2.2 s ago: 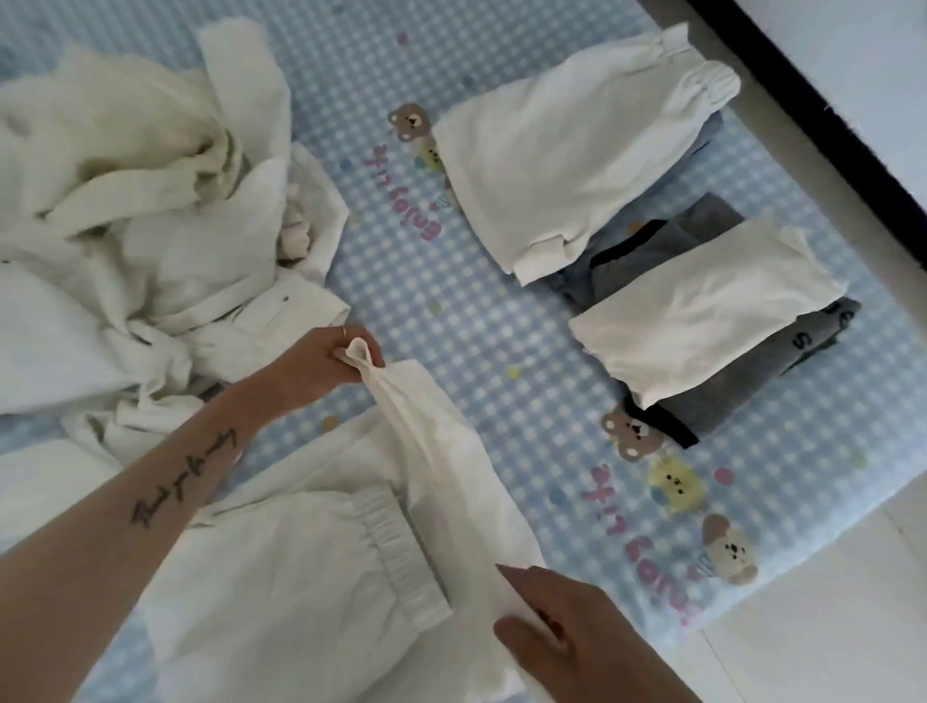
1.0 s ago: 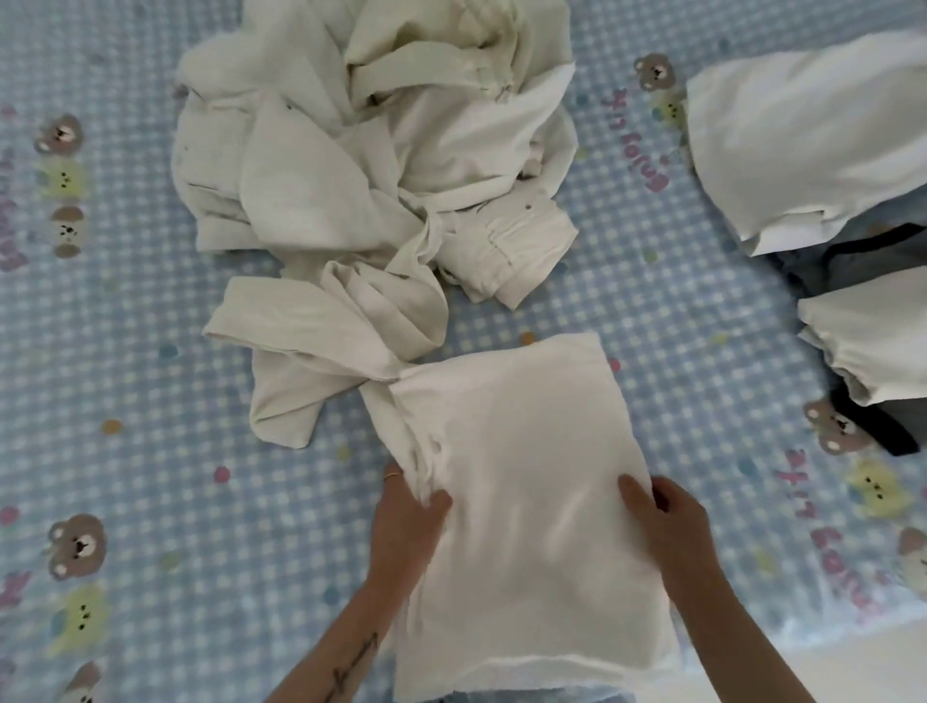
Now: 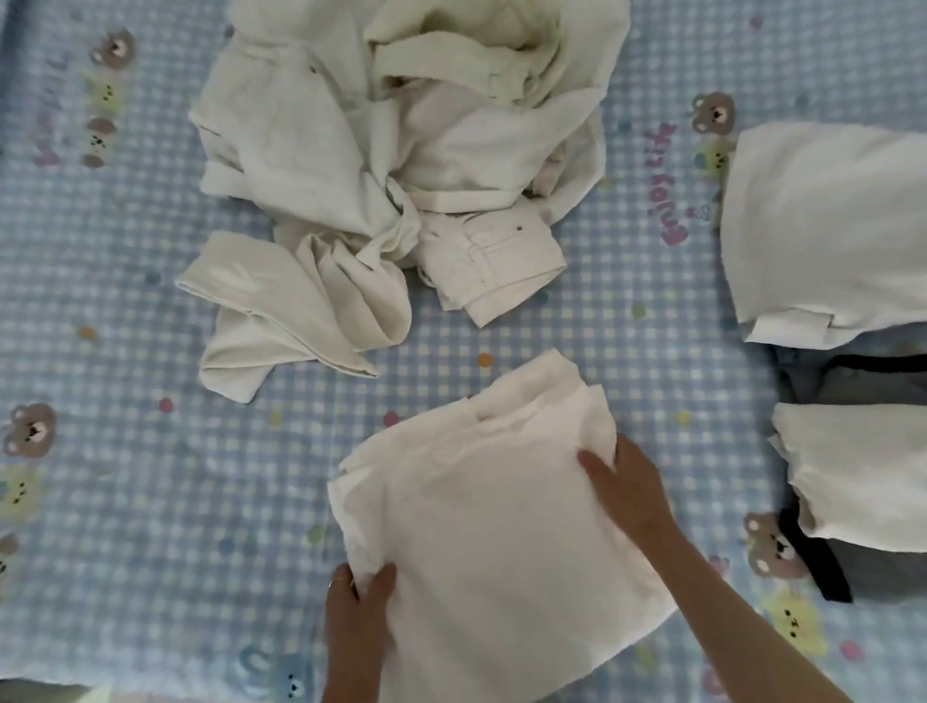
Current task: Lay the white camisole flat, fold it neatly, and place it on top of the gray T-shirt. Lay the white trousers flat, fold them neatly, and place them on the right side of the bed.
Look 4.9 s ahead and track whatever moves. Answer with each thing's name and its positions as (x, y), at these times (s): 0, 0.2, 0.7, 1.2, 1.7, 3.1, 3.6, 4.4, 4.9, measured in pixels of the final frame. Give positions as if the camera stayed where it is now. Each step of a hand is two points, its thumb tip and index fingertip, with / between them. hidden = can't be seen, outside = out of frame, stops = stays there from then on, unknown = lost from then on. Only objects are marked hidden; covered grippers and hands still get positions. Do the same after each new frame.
white elastic-waist trousers: (492, 544) (557, 483) (913, 231) (889, 249) (881, 233) stops
white trousers with back pockets: (297, 297) (297, 297) (297, 297) (297, 297) (297, 297) (294, 470) (358, 432) (353, 400) (299, 524)
left hand: (391, 569)/(376, 575) (443, 484)/(428, 481) (818, 141)/(800, 150) (851, 272)/(855, 213) (606, 326)/(560, 300) (125, 450)/(124, 424) (311, 321)/(296, 292) (313, 248)/(319, 272) (119, 251)/(63, 279)
right hand: (579, 449)/(595, 445) (690, 417)/(700, 413) outside outside (760, 223)/(784, 198) (385, 439)/(404, 405) (387, 338)/(410, 291) (405, 368)/(438, 367) (731, 487)/(720, 445)

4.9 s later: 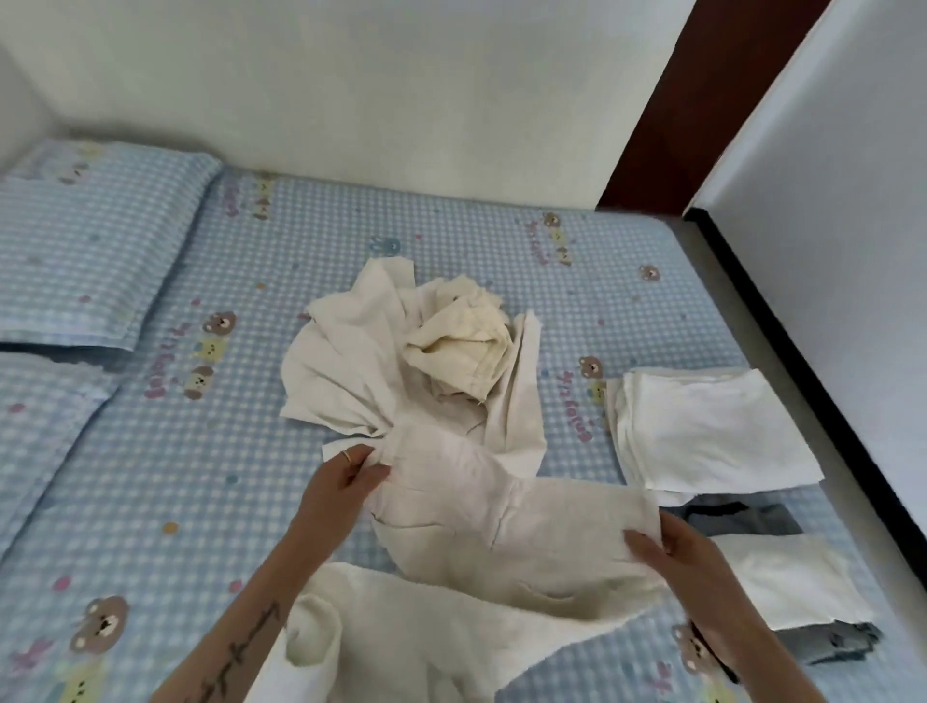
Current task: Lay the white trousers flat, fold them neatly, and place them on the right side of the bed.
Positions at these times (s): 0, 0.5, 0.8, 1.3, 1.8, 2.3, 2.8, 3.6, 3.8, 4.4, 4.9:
white trousers with back pockets: (471, 587) outside hidden hidden hidden hidden hidden hidden hidden hidden (241, 520)
left hand: (388, 469)/(382, 483) outside unknown
right hand: (625, 539)/(620, 526) outside unknown

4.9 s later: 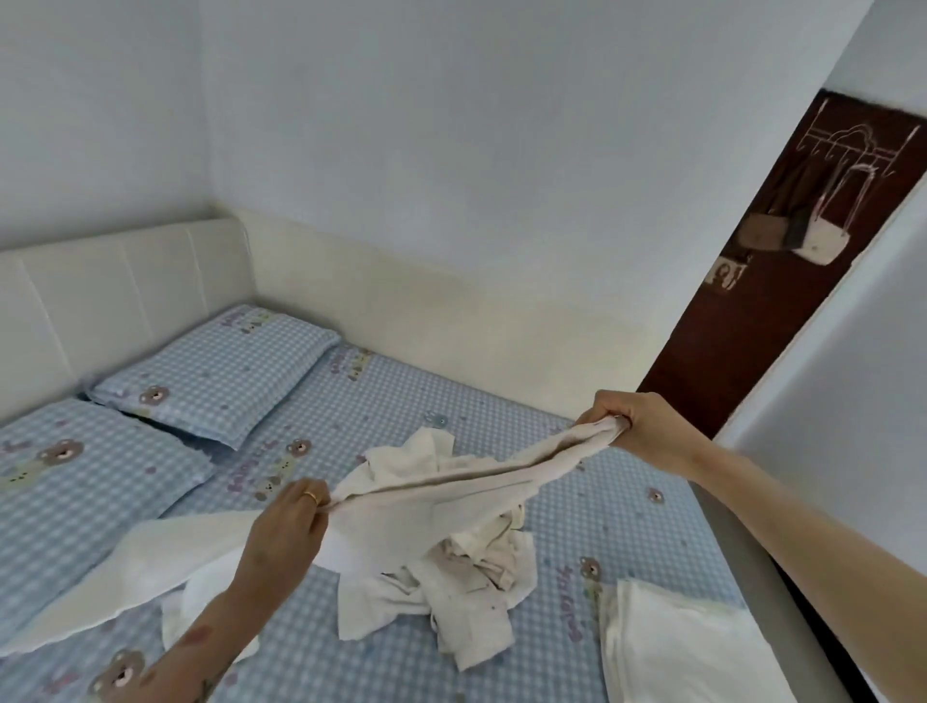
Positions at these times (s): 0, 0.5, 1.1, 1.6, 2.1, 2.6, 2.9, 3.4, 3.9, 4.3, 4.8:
white trousers with back pockets: (369, 529) (387, 600) outside outside (296, 690) (252, 637) (327, 645) outside outside (312, 685) (193, 666)
left hand: (319, 514)/(318, 518) (380, 645)/(389, 627) outside outside (180, 668)/(151, 657) (150, 638)/(149, 634) (273, 634)/(280, 632) outside outside (197, 654)/(185, 662) (104, 593)/(93, 603)
right hand: (604, 441)/(590, 436) (632, 552)/(610, 544) outside outside (308, 595)/(315, 582) (260, 563)/(266, 570) (355, 571)/(368, 588) (561, 693)/(566, 702) (593, 690)/(596, 696) (301, 583)/(306, 577) (222, 594)/(226, 593)

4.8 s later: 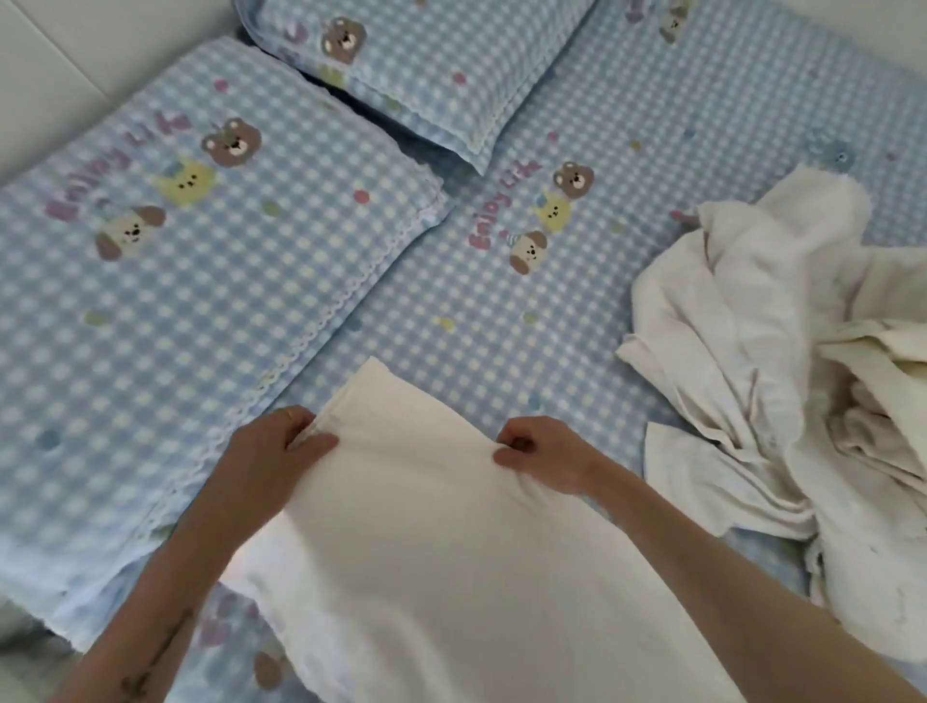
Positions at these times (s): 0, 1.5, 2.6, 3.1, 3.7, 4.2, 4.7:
white trousers with back pockets: (478, 594) outside (464, 608) (435, 550) (566, 636) outside outside
left hand: (332, 431)/(319, 446) outside (242, 569)/(246, 583) (265, 517)/(265, 510) (308, 542)/(310, 514) outside outside
right hand: (495, 451)/(503, 457) outside (417, 372)/(411, 377) (420, 385)/(430, 356) (584, 656)/(597, 609) outside outside

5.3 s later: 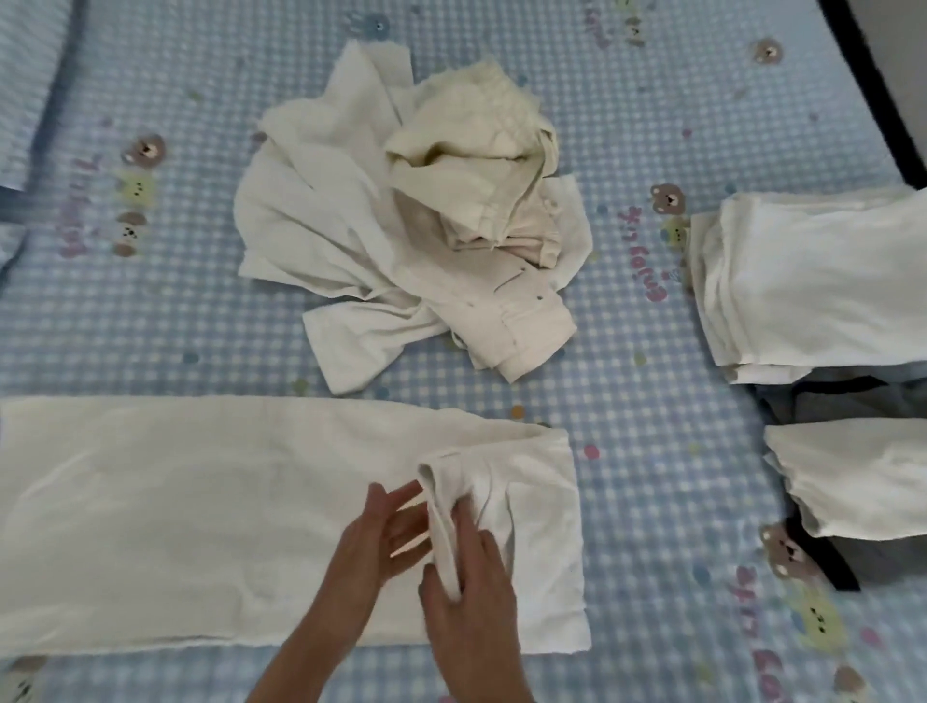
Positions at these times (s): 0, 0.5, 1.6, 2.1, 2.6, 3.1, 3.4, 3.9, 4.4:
white trousers with back pockets: (319, 522) (274, 520) (345, 508) (264, 520) (382, 508) (428, 535) (431, 545) (490, 502) (749, 355)
left hand: (385, 487)/(430, 488) (321, 468)/(324, 477) outside outside (239, 611)/(237, 609) outside/(527, 664) (315, 518)/(282, 507) (357, 465)/(354, 465) (769, 296)/(768, 298)
right hand: (429, 563)/(464, 484) (442, 503)/(467, 455) (107, 467)/(121, 427) (17, 409)/(23, 415) (334, 365)/(292, 371) (565, 438)/(540, 414) (525, 498)/(538, 493) (632, 459)/(634, 489) outside

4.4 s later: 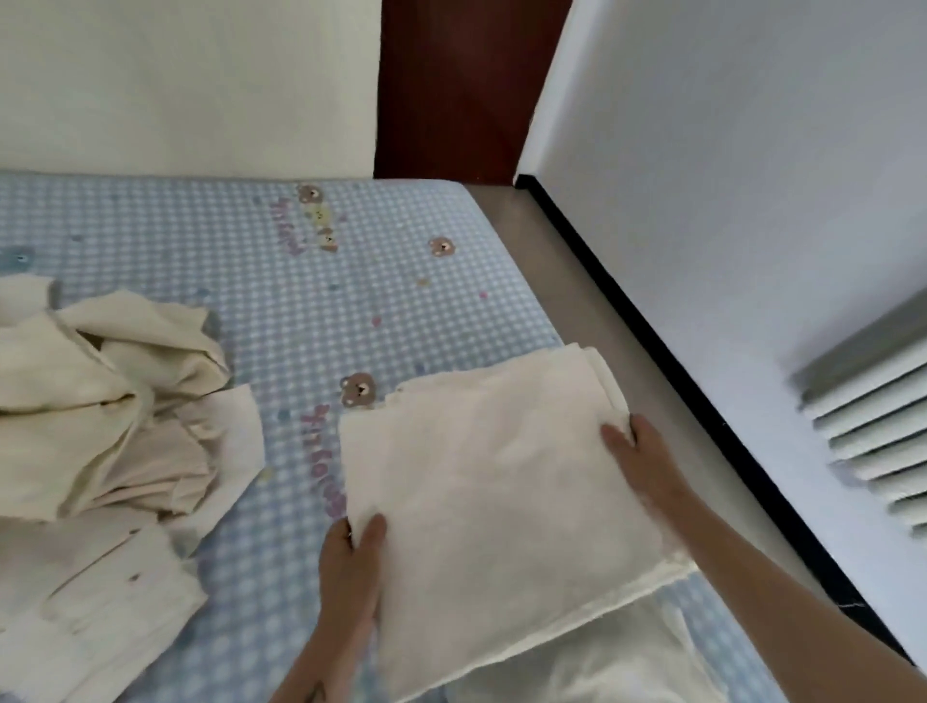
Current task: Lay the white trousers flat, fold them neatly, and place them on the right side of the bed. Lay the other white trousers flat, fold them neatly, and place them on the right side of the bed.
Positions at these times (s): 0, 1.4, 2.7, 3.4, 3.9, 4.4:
white trousers with back pockets: (500, 515) (432, 478) stops
cream elastic-waist trousers: (94, 384) (89, 407) hidden hidden hidden hidden
left hand: (378, 524)/(380, 524) outside unknown
right hand: (602, 427)/(614, 442) (57, 386)/(127, 348) unknown

